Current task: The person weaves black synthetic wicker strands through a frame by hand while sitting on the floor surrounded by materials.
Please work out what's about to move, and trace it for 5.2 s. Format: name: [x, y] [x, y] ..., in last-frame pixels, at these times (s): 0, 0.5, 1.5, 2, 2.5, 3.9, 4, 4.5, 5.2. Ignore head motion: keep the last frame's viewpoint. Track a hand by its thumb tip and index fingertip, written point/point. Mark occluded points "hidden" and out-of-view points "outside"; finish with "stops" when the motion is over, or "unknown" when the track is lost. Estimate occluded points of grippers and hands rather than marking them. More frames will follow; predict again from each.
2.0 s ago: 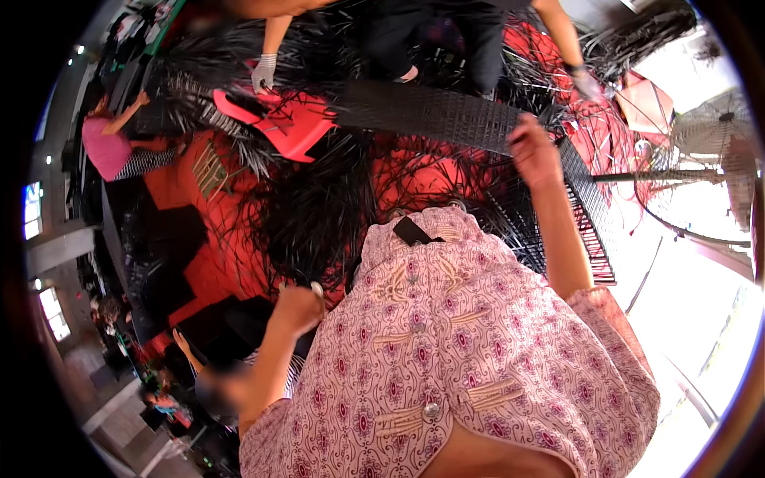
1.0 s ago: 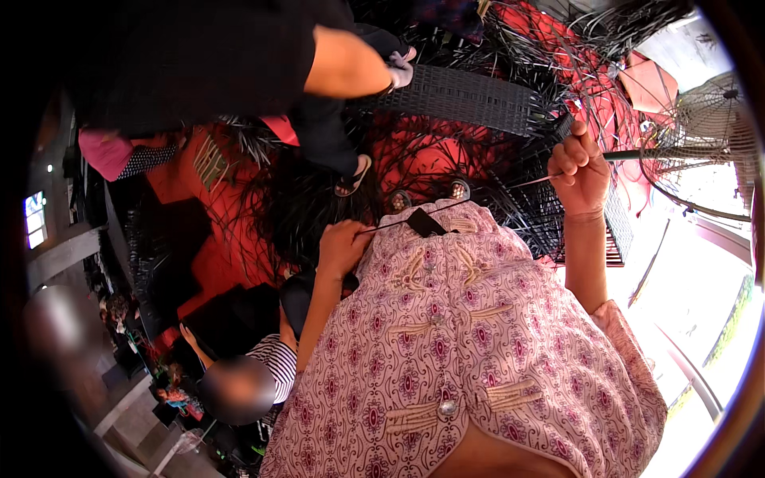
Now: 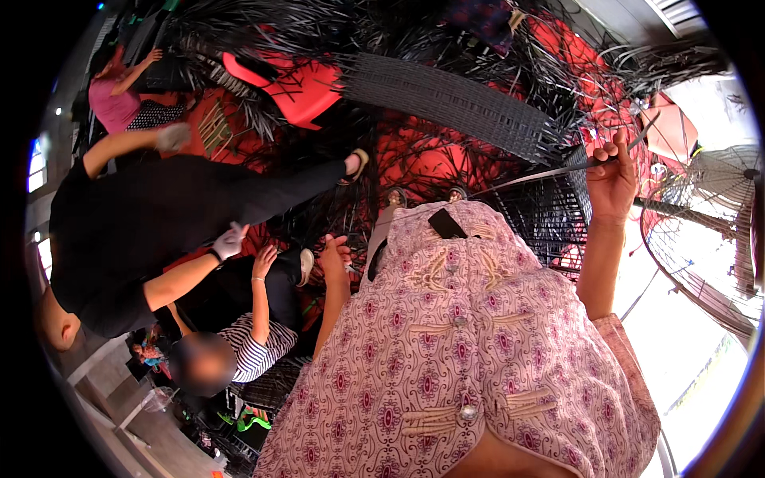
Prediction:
long black woven wicker panel on frame: [452, 102] [452, 102] [449, 96] [439, 117] [389, 100] [364, 70] [380, 72] [411, 105] [430, 105]
single black wicker strand: [526, 179] [533, 180] [397, 36] [432, 68] [327, 82] hidden hidden hidden hidden
left hand: [327, 236]/[344, 239] [361, 243]/[353, 232] [398, 46]/[394, 53] [427, 86]/[413, 95] [319, 126]/[318, 142] [375, 124]/[394, 132] [399, 128]/[415, 133] [439, 163]/[449, 167] [438, 124]/[441, 125]
right hand: [627, 147]/[620, 133] [574, 162]/[571, 158] [484, 142]/[476, 162] [492, 153]/[471, 149] [446, 109]/[430, 122] [365, 40]/[384, 57] [371, 40]/[389, 55] [426, 22]/[423, 27] outside

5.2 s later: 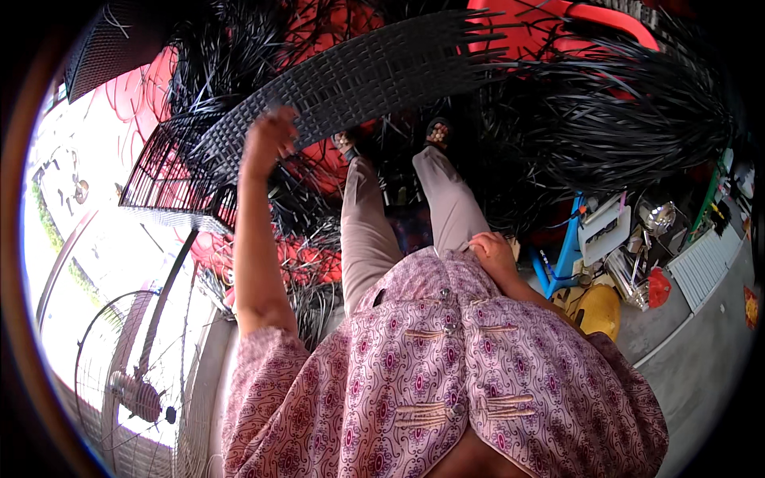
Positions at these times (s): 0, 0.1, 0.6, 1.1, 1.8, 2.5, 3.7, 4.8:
long black woven wicker panel on frame: [347, 81] [347, 81] [347, 81] [347, 81] [347, 81] [347, 81] [379, 70] [392, 73]
single black wicker strand: hidden hidden [355, 266] [325, 200] [397, 196] [470, 195] [499, 61] [492, 71]
left hand: [287, 119]/[292, 118] [321, 176]/[320, 176] [349, 280]/[343, 283] [316, 217]/[317, 215] [347, 170]/[341, 166] [437, 205]/[430, 199] [390, 94]/[409, 74] [402, 112]/[408, 93]
right hand: [473, 248]/[474, 246] [472, 245]/[472, 243] [467, 273]/[465, 273] [467, 184]/[471, 168] [434, 145]/[436, 134] [541, 195]/[537, 189] [512, 62]/[510, 48] [484, 74]/[487, 72]

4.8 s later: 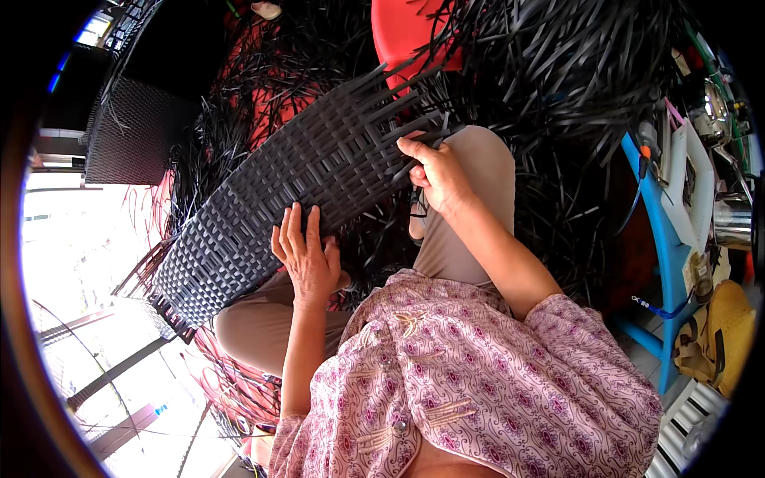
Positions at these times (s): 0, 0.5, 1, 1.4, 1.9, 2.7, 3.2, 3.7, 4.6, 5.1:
long black woven wicker panel on frame: [281, 185] [272, 199] [284, 203] stops
single black wicker strand: [412, 134] [465, 100] [465, 197] [412, 200] [433, 171] [394, 136] [387, 138] [384, 140] [371, 143] [346, 162]
left hand: [323, 238]/[314, 207] [414, 181]/[392, 139] [400, 196]/[387, 170] [387, 202]/[388, 198] [417, 213]/[415, 197] [386, 185]/[364, 155] [378, 164]/[359, 153] [377, 165]/[359, 154] [357, 153]/[358, 160] [335, 178]/[338, 183]
right hand: [401, 142]/[408, 140] [547, 59]/[530, 67] [472, 70]/[467, 65] [413, 204]/[413, 197] [570, 78]/[550, 74] [394, 122]/[401, 129] [390, 130]/[408, 136] [386, 134]/[399, 140] [388, 144]/[395, 128] [357, 162]/[363, 158]

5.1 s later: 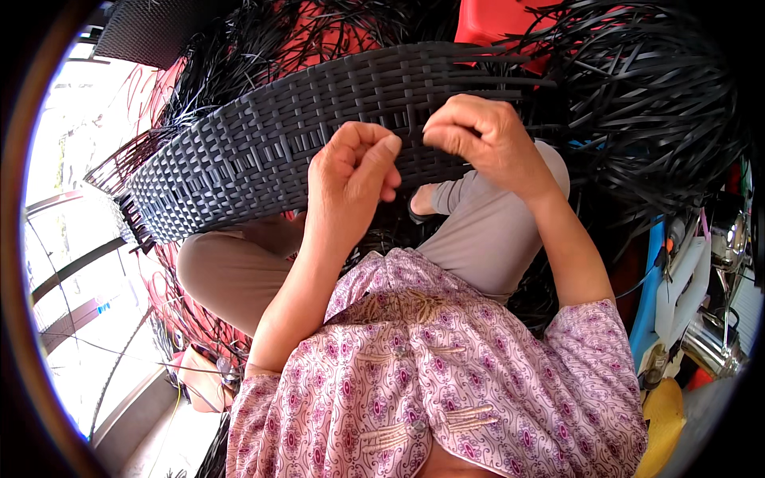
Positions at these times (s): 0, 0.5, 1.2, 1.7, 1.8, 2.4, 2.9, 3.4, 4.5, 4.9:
single black wicker strand: [414, 131] [395, 124] [395, 125] [398, 119] stops
left hand: [395, 145]/[393, 150] [397, 148]/[380, 124] [400, 152]/[384, 125] [392, 146]/[388, 126] [391, 145]/[387, 126] [409, 161]/[389, 126] [393, 152]/[389, 126] [398, 144]/[391, 122] [404, 160]/[393, 126] [397, 147]/[390, 122]
right hand: [429, 138]/[433, 135] [404, 120]/[420, 122] [403, 118]/[413, 119] [407, 116]/[412, 118] [408, 116]/[413, 117] [409, 118]/[411, 118] [408, 115]/[414, 116] [407, 117]/[413, 117] [416, 117]/[415, 115] [413, 115]/[413, 113]

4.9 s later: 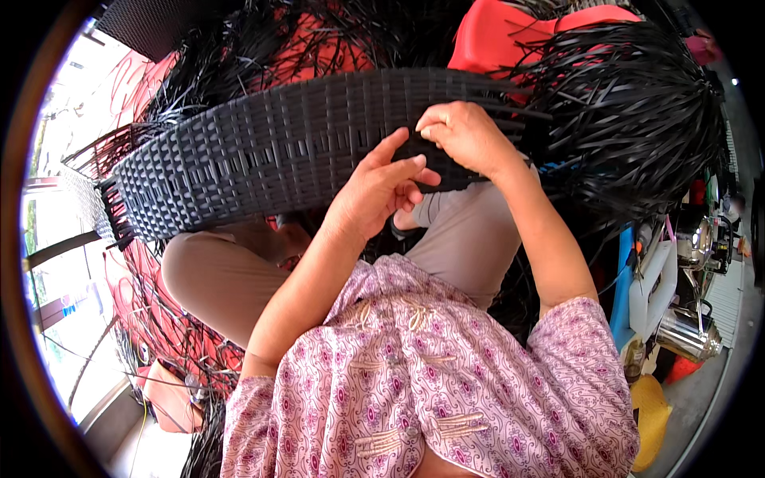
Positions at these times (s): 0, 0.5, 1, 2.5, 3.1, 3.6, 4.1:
single black wicker strand: [416, 133] [422, 135] [419, 131] [409, 135] [398, 135] [408, 141] [407, 139]
left hand: [418, 153]/[401, 133] [422, 162]/[404, 138] [418, 152]/[406, 136] [403, 137]/[393, 133] [386, 149]/[372, 151] [383, 150]/[383, 139] [388, 149]/[387, 138]
right hand: [428, 128]/[425, 127] [433, 135]/[433, 131] [430, 130]/[430, 129] [412, 145]/[413, 123] [410, 148]/[408, 123] [421, 143]/[424, 142] [418, 136]/[428, 142]

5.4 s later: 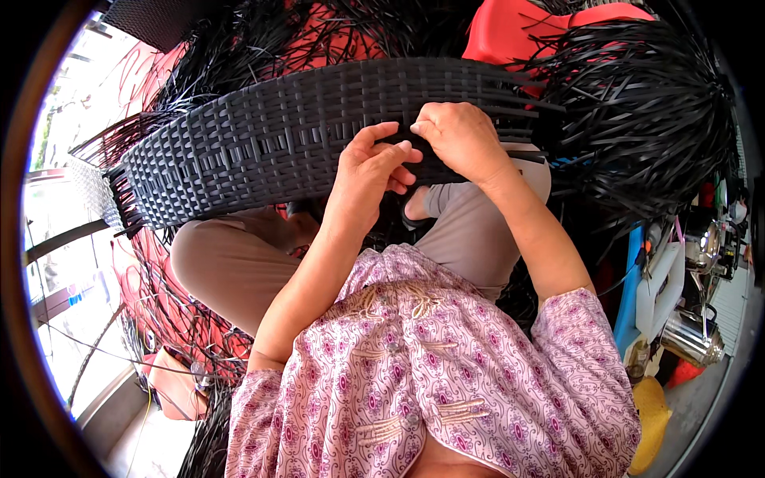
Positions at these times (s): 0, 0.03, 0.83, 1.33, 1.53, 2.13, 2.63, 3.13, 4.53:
single black wicker strand: [408, 129] [406, 129] [380, 134] [387, 130] [385, 130] [371, 135] [358, 119] [383, 130] [378, 130]
left hand: [406, 143]/[397, 129] [405, 143]/[396, 130] [343, 139]/[341, 129] [370, 144]/[364, 130] [369, 144]/[364, 130] [364, 141]/[360, 136] [325, 134]/[323, 135] [369, 144]/[363, 131] [366, 146]/[365, 129]
right hand: [416, 126]/[427, 129] [414, 126]/[426, 128] [395, 135]/[399, 135] [400, 129]/[416, 140] [399, 129]/[413, 138] [383, 133]/[400, 132] [367, 142]/[369, 125] [408, 135]/[397, 121] [385, 123]/[394, 126]

